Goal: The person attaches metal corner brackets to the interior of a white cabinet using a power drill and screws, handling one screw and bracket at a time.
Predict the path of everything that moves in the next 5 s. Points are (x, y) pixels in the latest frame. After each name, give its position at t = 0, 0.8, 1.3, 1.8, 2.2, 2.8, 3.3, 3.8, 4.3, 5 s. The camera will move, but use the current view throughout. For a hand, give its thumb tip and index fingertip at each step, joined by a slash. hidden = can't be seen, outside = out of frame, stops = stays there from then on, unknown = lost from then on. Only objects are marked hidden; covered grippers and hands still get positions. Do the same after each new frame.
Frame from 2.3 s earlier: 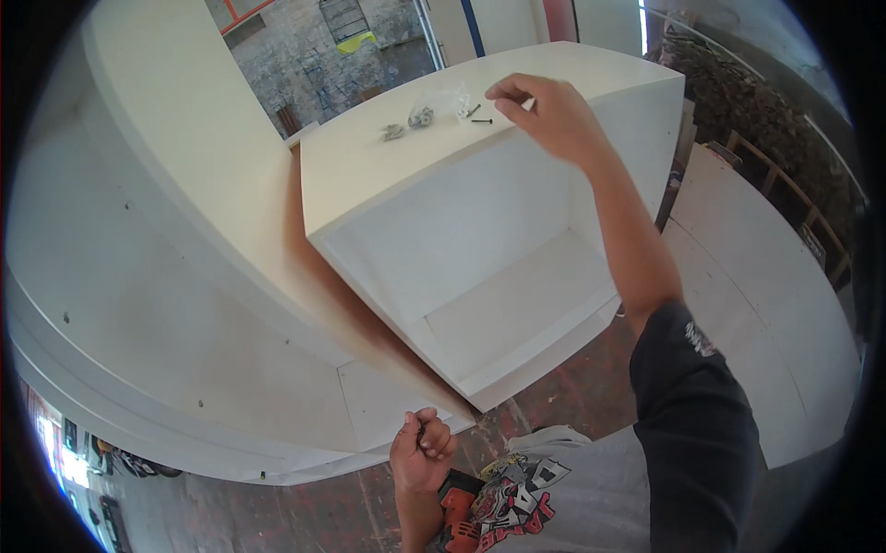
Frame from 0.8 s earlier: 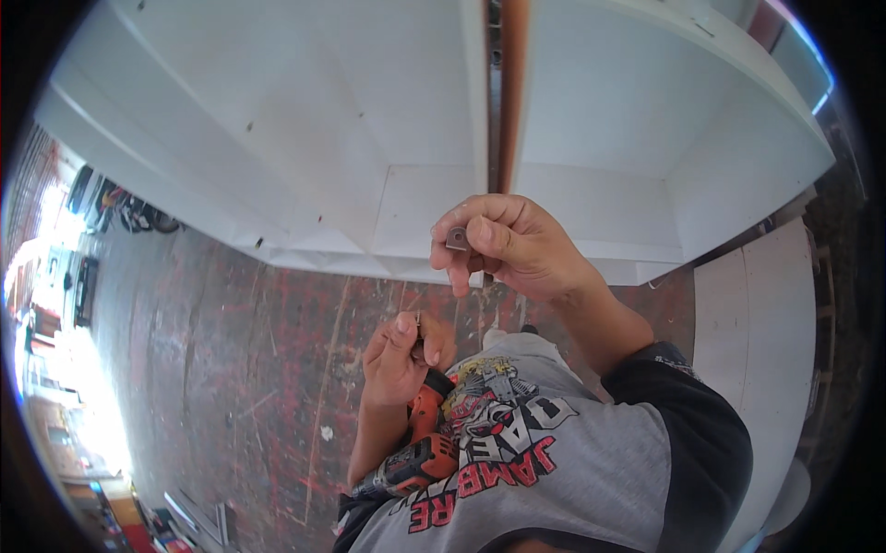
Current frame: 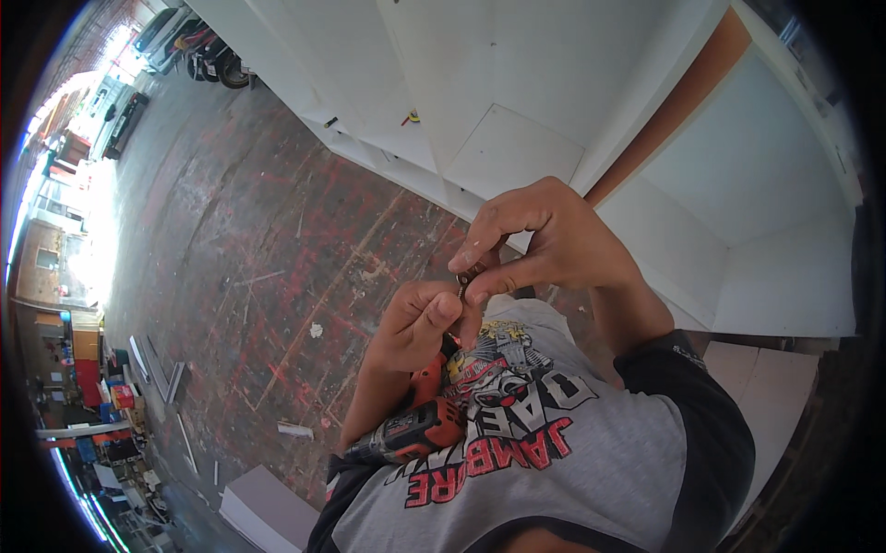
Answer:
orange and black cordless drill: (419, 426) (469, 372) (474, 365) (470, 374) (472, 377) (466, 375) (459, 378) (447, 387) (422, 399) (421, 400)
small metal corner bracket: (468, 278) (529, 209) (518, 211) (517, 223) (500, 231) (493, 227) (487, 215) (486, 222) (479, 237) (393, 198)
small screw: (461, 292) (491, 248) (508, 222) (506, 229) hidden hidden hidden hidden (473, 239) hidden
small screw: hidden (465, 251) (461, 256) (457, 262) (455, 266) (450, 254) (419, 233) (412, 243) (399, 261) hidden
left hand: (442, 296)/(464, 335) (505, 226)/(516, 261) (510, 222)/(513, 249) (526, 237)/(505, 253) (515, 242)/(494, 259) (508, 234)/(487, 241) (469, 208)/(468, 212) (471, 219)/(469, 218) (467, 241)/(463, 231) (388, 201)/(398, 209)
right hand: (480, 296)/(470, 265) (536, 234)/(528, 214) (535, 226)/(511, 182) (534, 247)/(529, 190) (524, 247)/(520, 209) (516, 238)/(512, 202) (502, 230)/(504, 196) (497, 235)/(515, 191) (487, 242)/(492, 206) (453, 388)/(418, 363)

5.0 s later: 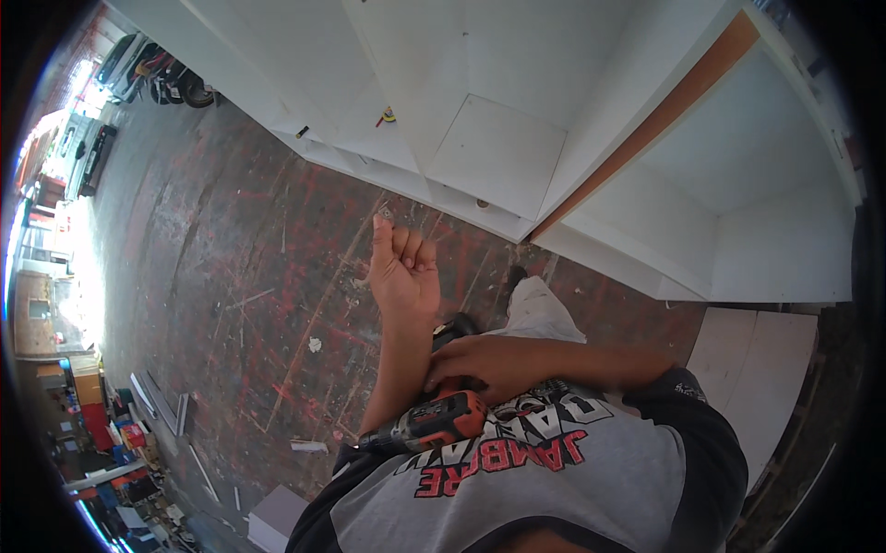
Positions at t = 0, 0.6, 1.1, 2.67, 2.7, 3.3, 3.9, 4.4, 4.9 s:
orange and black cordless drill: (440, 419) (509, 200) (505, 160) (476, 172) (475, 172) (472, 165) (470, 168) stops
small metal corner bracket: (383, 213) (413, 129) (427, 128) (410, 129) stops
small screw: hidden hidden (431, 131) (414, 132) stops
left hand: (379, 218)/(391, 225) (407, 130)/(417, 133) (421, 131)/(426, 127) (403, 136)/(410, 129) (403, 136)/(410, 128) (401, 132)/(412, 122) stops
right hand: (471, 402)/(433, 382) (507, 232)/(500, 214) (501, 178)/(497, 172) (462, 187)/(463, 180) (461, 187)/(463, 180) (460, 178)/(462, 165) stops

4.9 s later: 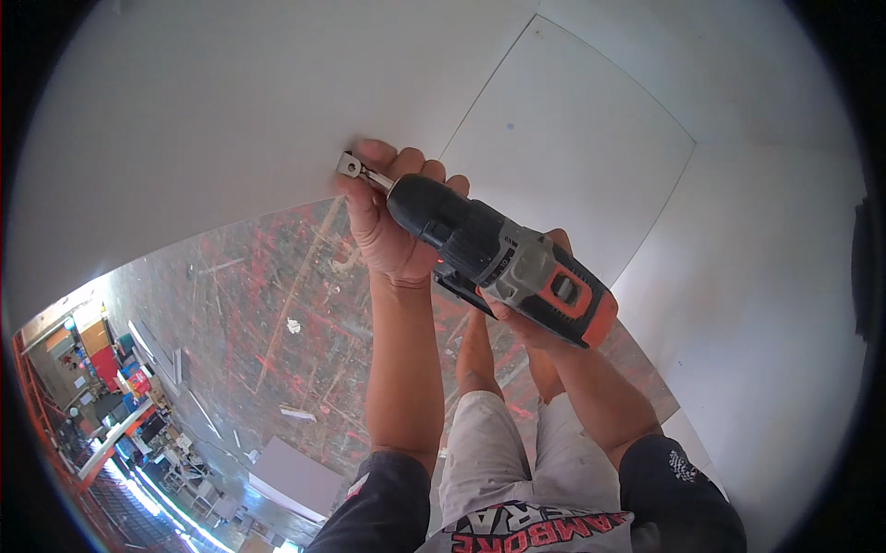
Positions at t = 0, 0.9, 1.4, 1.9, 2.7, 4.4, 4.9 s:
orange and black cordless drill: (509, 264) (488, 542) outside outside outside outside outside
left hand: (326, 187)/(370, 148) (503, 447)/(568, 371) (694, 550)/(692, 550) outside (760, 531)/(744, 537) outside outside
right hand: (481, 300)/(507, 258) (480, 549)/(521, 534) outside outside unknown

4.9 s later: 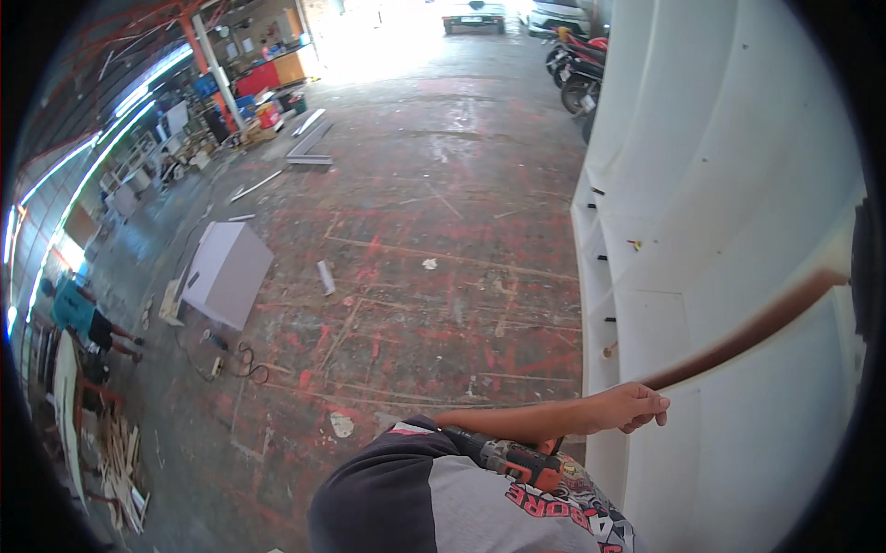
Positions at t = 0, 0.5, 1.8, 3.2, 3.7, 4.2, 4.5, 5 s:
orange and black cordless drill: (512, 460) (493, 453) (537, 459) (531, 464) (531, 465) (523, 464) (517, 463) (525, 472)
small metal corner bracket: hidden hidden (609, 328) (595, 332) (598, 334) (554, 410) (531, 434) hidden
left hand: (667, 403)/(656, 424) (626, 350)/(620, 369) (604, 310)/(605, 334) (601, 326)/(590, 341) (604, 331)/(589, 344) (550, 309)/(558, 296) (548, 314)/(545, 293) (539, 311)/(544, 295)

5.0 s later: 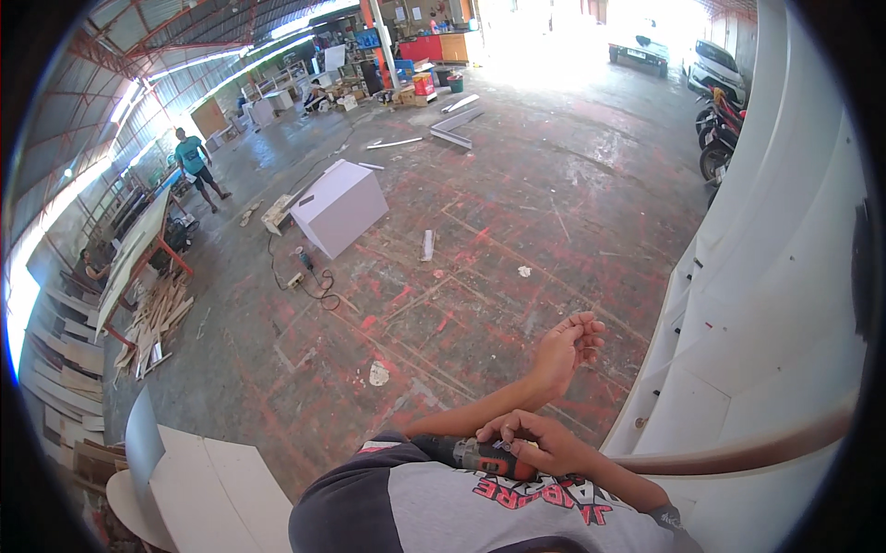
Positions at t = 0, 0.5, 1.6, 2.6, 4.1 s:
orange and black cordless drill: (487, 458) (484, 457) (470, 463) (479, 464) (438, 359)
small metal corner bracket: hidden hidden hidden (445, 444) (447, 306)
left hand: (579, 331)/(590, 319) (576, 331)/(586, 317) (559, 332)/(566, 317) (587, 370)/(597, 357) (448, 371)/(432, 357)
right hand: (510, 446)/(509, 441) (504, 459)/(503, 453) (495, 457)/(488, 445) (458, 439)/(456, 435) (447, 316)/(426, 312)

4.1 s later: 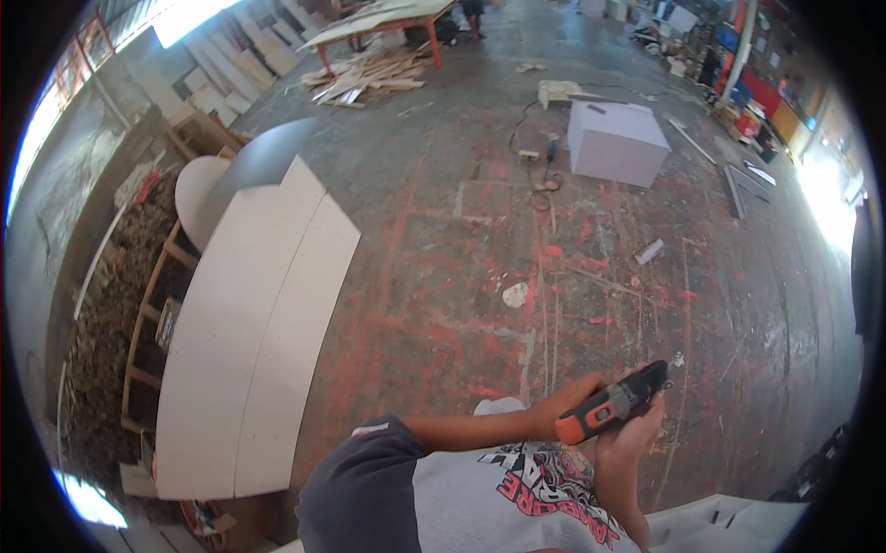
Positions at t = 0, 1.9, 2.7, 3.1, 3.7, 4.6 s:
orange and black cordless drill: (609, 405) (571, 396) (359, 362) (318, 378) (300, 338) (268, 312)
small metal corner bracket: (667, 384) hidden hidden (297, 207) hidden hidden
left hand: (603, 423)/(606, 397) (576, 426)/(576, 390) (364, 376)/(351, 353) (330, 383)/(316, 378) (302, 348)/(295, 348) (275, 323)/(269, 311)

